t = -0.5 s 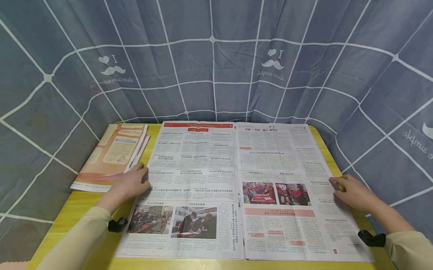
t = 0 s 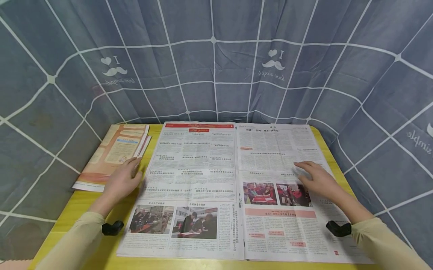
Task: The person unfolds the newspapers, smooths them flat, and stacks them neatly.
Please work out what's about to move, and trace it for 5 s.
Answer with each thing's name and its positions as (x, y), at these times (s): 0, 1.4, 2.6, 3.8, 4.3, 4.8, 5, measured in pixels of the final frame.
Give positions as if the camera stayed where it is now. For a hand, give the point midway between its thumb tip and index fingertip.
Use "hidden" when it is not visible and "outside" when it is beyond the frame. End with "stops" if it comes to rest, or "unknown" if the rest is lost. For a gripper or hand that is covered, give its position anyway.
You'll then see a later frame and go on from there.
newspaper with orange back page: (116, 155) (118, 156) (120, 155) (120, 156) (133, 136) (186, 141) (203, 145)
left hand: (138, 165) (98, 170) (96, 170) (89, 158) (102, 143) (156, 147) (175, 152)
right hand: (295, 170) (194, 180) (180, 180) (177, 179) (181, 164) (211, 145) (226, 147)

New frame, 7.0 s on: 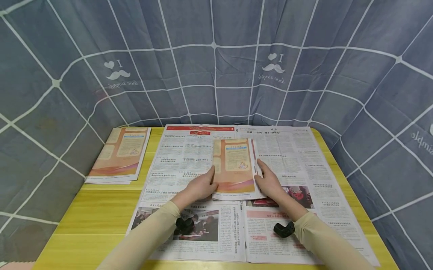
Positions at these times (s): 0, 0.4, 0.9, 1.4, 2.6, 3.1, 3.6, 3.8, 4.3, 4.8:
newspaper with orange back page: (236, 167) (236, 167) (236, 168) (235, 166) (227, 163) (221, 164) (215, 164) stops
right hand: (255, 166) (255, 168) (254, 173) (252, 176) (217, 169) (206, 172) (246, 164) (256, 163) (260, 164) (261, 161)

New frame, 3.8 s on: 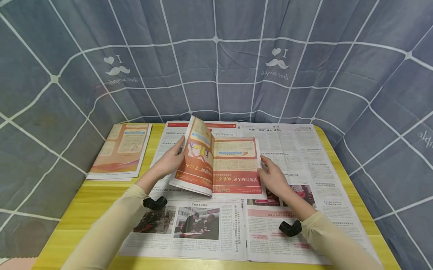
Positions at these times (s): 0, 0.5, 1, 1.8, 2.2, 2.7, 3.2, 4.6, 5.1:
newspaper with orange back page: (216, 164) (215, 163) (215, 164) (222, 166) (231, 169) (234, 172) (235, 173) (238, 174) (239, 171)
left hand: (181, 143) (173, 149) (171, 154) (178, 158) (185, 162) (187, 163) (187, 163) (194, 166) (195, 156)
right hand: (257, 162) (261, 162) (263, 159) (265, 161) (275, 163) (279, 169) (278, 171) (281, 174) (278, 168)

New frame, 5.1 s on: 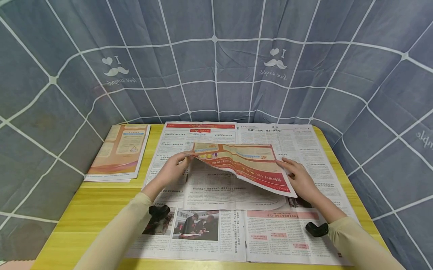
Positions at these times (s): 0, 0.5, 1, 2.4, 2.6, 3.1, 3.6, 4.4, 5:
newspaper with orange back page: (237, 171) (237, 169) (237, 165) (237, 164) (235, 167) (237, 175) (239, 178) stops
left hand: (193, 156) (191, 145) (189, 132) (193, 139) (193, 142) (195, 145) (197, 149) (200, 153) (240, 171)
right hand: (277, 168) (279, 156) (282, 143) (275, 146) (273, 149) (272, 152) (274, 158) (273, 162) (273, 162)

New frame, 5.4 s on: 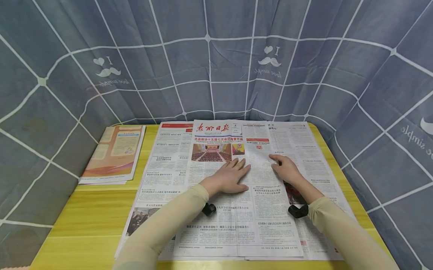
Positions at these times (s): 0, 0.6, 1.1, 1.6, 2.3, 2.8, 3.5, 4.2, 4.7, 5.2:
right hand: (269, 159) (278, 158) (272, 158) (265, 157) (258, 157) (259, 156) (261, 157) (266, 163) (272, 161) (291, 156)

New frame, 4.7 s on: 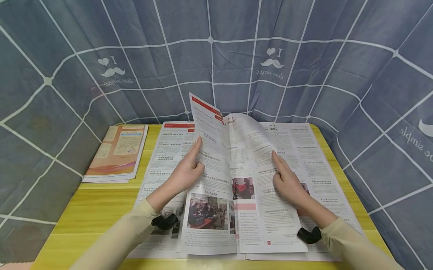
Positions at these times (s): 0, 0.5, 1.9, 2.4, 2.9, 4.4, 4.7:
left hand: (198, 149) (173, 142) (149, 154) (149, 161) (149, 165) (151, 168) (151, 169)
right hand: (273, 161) (292, 157) (327, 160) (328, 166) (327, 173) (326, 176) (326, 177)

